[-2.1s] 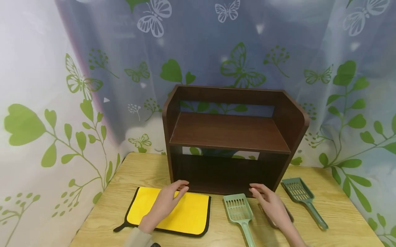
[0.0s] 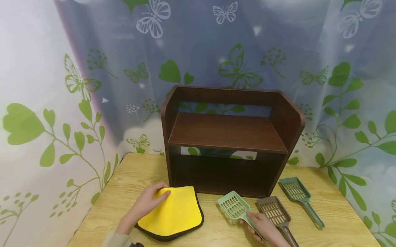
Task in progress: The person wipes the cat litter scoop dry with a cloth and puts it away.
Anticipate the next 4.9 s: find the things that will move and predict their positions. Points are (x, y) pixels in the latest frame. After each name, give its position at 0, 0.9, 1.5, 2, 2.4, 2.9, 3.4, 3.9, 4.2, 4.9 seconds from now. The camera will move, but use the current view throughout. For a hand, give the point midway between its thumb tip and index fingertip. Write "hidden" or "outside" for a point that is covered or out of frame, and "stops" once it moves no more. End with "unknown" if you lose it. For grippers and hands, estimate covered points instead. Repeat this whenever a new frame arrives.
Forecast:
yellow cloth with black trim: (172, 212) (182, 199) (186, 194) (177, 185) (190, 183) (200, 180) (199, 180) (198, 180) (196, 182) (194, 188)
light green litter scoop: (239, 211) (235, 201) (232, 191) (224, 193) (223, 193) (224, 190) (223, 190) (224, 191) (224, 191) (230, 187)
left hand: (173, 189) (180, 176) (184, 173) (193, 167) (217, 173) (225, 182) (226, 184) (217, 171) (214, 166) (213, 169)
right hand: (241, 211) (238, 202) (235, 193) (229, 194) (225, 194) (226, 192) (225, 193) (225, 193) (227, 193) (234, 189)

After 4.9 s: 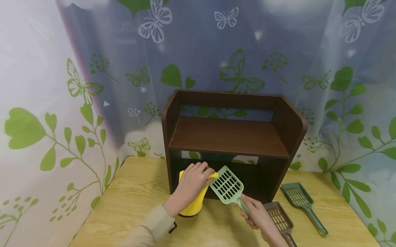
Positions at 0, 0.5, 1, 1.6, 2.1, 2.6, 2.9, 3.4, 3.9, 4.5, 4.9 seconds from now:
yellow cloth with black trim: (194, 193) (203, 183) (208, 180) (203, 186) (193, 193) (198, 200) (203, 202) (203, 195) (199, 201) (199, 201) (197, 193)
light green litter scoop: (231, 191) (229, 192) (233, 191) (232, 194) (235, 192) (234, 190) (230, 191) (226, 196) (226, 195) (226, 194) (222, 202)
left hand: (213, 173) (225, 174) (236, 186) (223, 193) (213, 181) (208, 173) (209, 171) (215, 164) (209, 170) (208, 171) (215, 170)
right hand: (235, 194) (231, 193) (234, 191) (236, 195) (239, 194) (239, 194) (235, 194) (231, 200) (232, 198) (232, 198) (230, 202)

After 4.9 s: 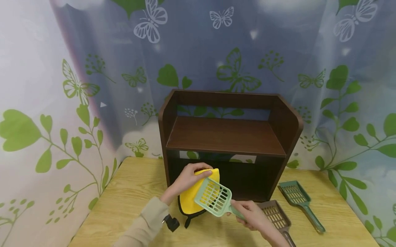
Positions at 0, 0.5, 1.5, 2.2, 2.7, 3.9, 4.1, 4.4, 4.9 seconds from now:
yellow cloth with black trim: (195, 193) (205, 194) (192, 194) (196, 187) (207, 190) (210, 192) (207, 190) (203, 191) (198, 194)
light green litter scoop: (220, 202) (215, 209) (223, 207) (232, 187) (226, 188) (226, 186) (224, 188) (219, 195) (218, 197)
left hand: (212, 170) (227, 188) (210, 178) (202, 161) (204, 161) (204, 164) (201, 162) (204, 162) (205, 164)
right hand: (227, 201) (226, 207) (231, 204) (236, 193) (227, 195) (227, 193) (226, 196) (224, 203) (225, 204)

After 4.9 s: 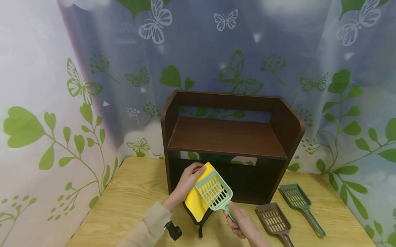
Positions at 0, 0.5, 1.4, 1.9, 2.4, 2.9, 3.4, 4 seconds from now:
yellow cloth with black trim: (199, 195) (189, 200) (178, 204) (173, 207) (170, 206) (171, 205) (176, 200) (192, 199)
light green litter scoop: (219, 198) (225, 196) (221, 145) (205, 129) (195, 123) (196, 126) stops
left hand: (206, 165) (201, 172) (190, 181) (185, 182) (183, 182) (184, 180) (188, 177) (202, 177)
right hand: (226, 206) (232, 203) (225, 154) (205, 137) (194, 130) (195, 133) (206, 129) (240, 151)

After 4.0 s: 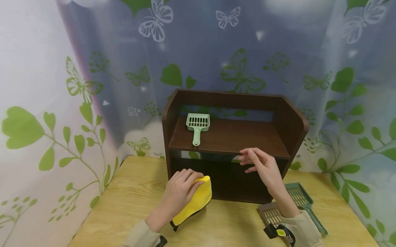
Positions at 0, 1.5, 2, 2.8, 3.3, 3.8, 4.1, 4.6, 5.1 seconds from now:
yellow cloth with black trim: (193, 200) (195, 204) (194, 204) (191, 201) (189, 192) (200, 187) (205, 180) (206, 178) (202, 176)
brown litter scoop: (276, 220) hidden hidden (264, 210) (241, 201) (225, 194) stops
left hand: (204, 177) (205, 181) (203, 181) (201, 178) (199, 170) (215, 165) (225, 179) (225, 184) (220, 175)

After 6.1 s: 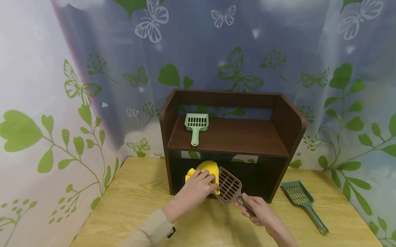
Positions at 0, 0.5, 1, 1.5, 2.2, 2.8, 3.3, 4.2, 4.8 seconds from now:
yellow cloth with black trim: (204, 178) (199, 185) (199, 180) (197, 188) (194, 198) (201, 204) (201, 192) (196, 202) (197, 193)
brown litter scoop: (232, 191) (225, 195) (226, 193) (223, 193) (235, 189) (228, 187) (219, 198) (227, 194) (222, 203)
left hand: (215, 186) (215, 176) (212, 178) (211, 176) (209, 179) (203, 171) (209, 162) (202, 172) (214, 171)
right hand: (236, 195) (232, 200) (233, 197) (231, 200) (240, 194) (235, 194) (229, 203) (235, 200) (233, 206)

